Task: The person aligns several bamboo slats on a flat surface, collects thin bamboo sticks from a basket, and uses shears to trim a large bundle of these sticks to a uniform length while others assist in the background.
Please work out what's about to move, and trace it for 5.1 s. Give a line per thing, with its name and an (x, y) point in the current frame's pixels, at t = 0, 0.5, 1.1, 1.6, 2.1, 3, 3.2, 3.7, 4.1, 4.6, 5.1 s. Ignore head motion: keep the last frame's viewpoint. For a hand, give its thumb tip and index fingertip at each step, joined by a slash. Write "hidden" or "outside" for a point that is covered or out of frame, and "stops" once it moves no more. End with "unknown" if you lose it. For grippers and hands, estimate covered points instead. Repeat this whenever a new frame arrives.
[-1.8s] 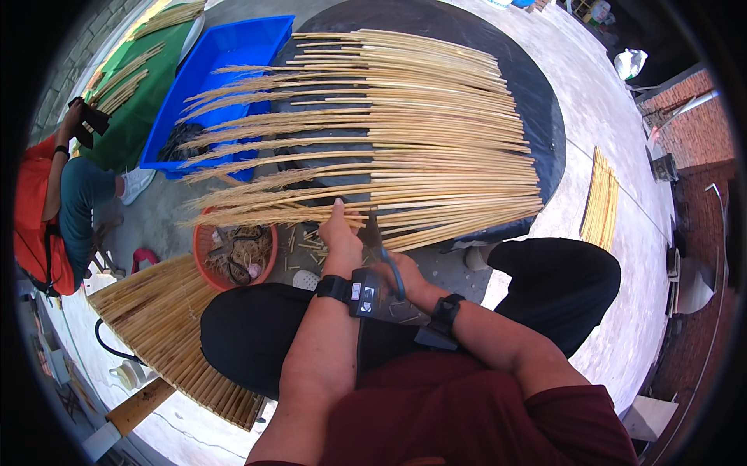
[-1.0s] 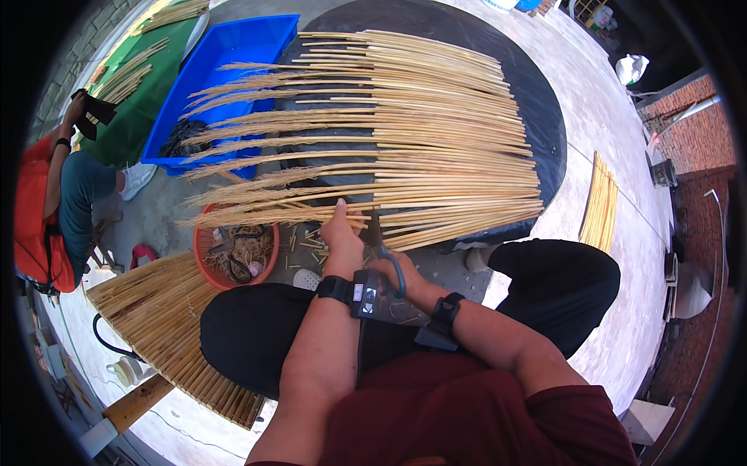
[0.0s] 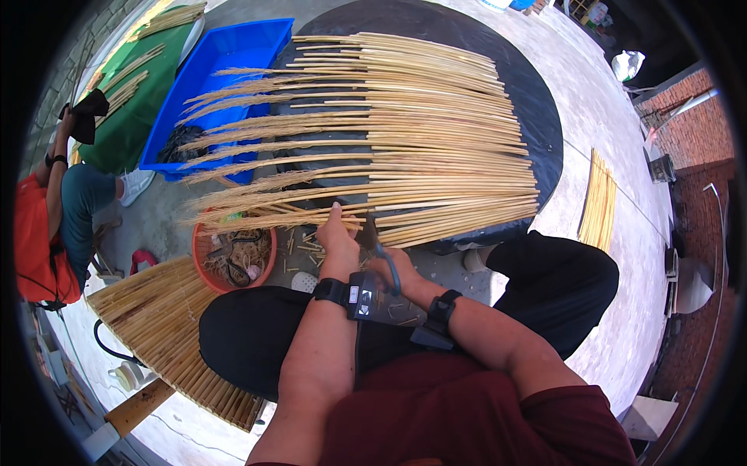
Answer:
blue-handled shears: (377, 248) (377, 247) (374, 245) (375, 245) (369, 252) (406, 228) (409, 221) (446, 219) (481, 216) (447, 222) (437, 221)
bunch of feathery reed tops: (286, 218) (286, 218) (282, 222) (284, 223) (270, 232) (102, 442) hidden (144, 322) (197, 278) (206, 262) (218, 266)
left hand: (334, 202)/(339, 210) (335, 204)/(338, 209) (333, 205)/(336, 211) (333, 207)/(336, 212) (321, 215)/(322, 218) (173, 447)/(161, 436) outside (274, 395)/(260, 386) (254, 287)/(245, 290) (257, 284)/(244, 280) (266, 288)/(256, 291)
right hand: (369, 261)/(371, 267) (367, 261)/(369, 269) (364, 258)/(362, 265) (363, 257)/(362, 264) (364, 268)/(367, 272) (396, 243)/(397, 244) (400, 232)/(403, 235) (431, 228)/(429, 230) (469, 220)/(467, 225) (437, 234)/(438, 237) (431, 233)/(432, 235)

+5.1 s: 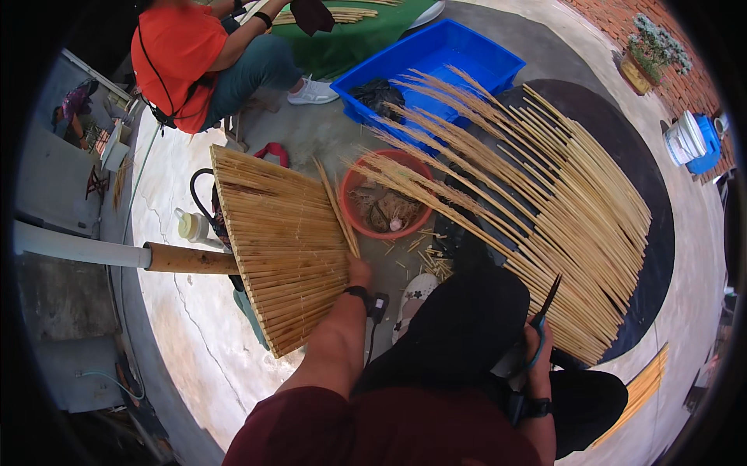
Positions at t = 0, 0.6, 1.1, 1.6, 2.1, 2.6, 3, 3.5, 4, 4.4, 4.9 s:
blue-handled shears: (539, 319) (534, 313) (545, 328) (548, 345) (554, 351) (566, 354) (565, 355) (574, 365) (572, 365) (574, 358) (543, 323)
bunch of feathery reed tops: (338, 210) (348, 229) stops
large spread of reed stalks: (574, 221) (574, 221) (579, 251) (577, 248) (576, 244) (575, 240) (592, 245) (593, 251) (594, 248) (598, 250) (601, 248)
left hand: (364, 257)/(353, 253) (393, 176)/(398, 169) (510, 287)/(520, 253) (557, 255)/(567, 225) unknown
right hand: (529, 324)/(528, 326) (527, 313)/(518, 314) (547, 321)/(535, 321) (548, 340)/(543, 336) (548, 346)/(547, 342) (562, 348)/(560, 343) (562, 349)/(558, 343) (575, 358)/(574, 351) (574, 359)/(572, 351) (577, 354)/(572, 345) (534, 328)/(530, 318)

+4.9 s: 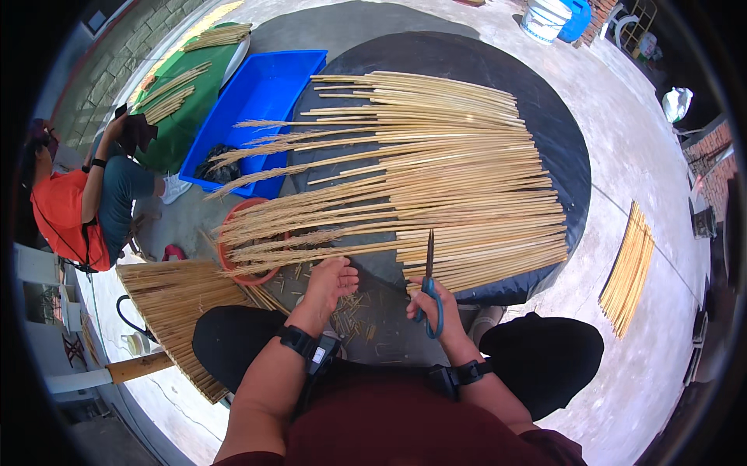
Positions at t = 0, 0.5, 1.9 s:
blue-handled shears: (428, 282) (462, 279) (518, 266)
large spread of reed stalks: (449, 175) (454, 170) (430, 166)
left hand: (342, 260)/(349, 262) (364, 196)/(357, 181) (371, 105)/(367, 85)
right hand: (417, 293)/(413, 284) (449, 277)/(448, 270) (506, 261)/(506, 254)

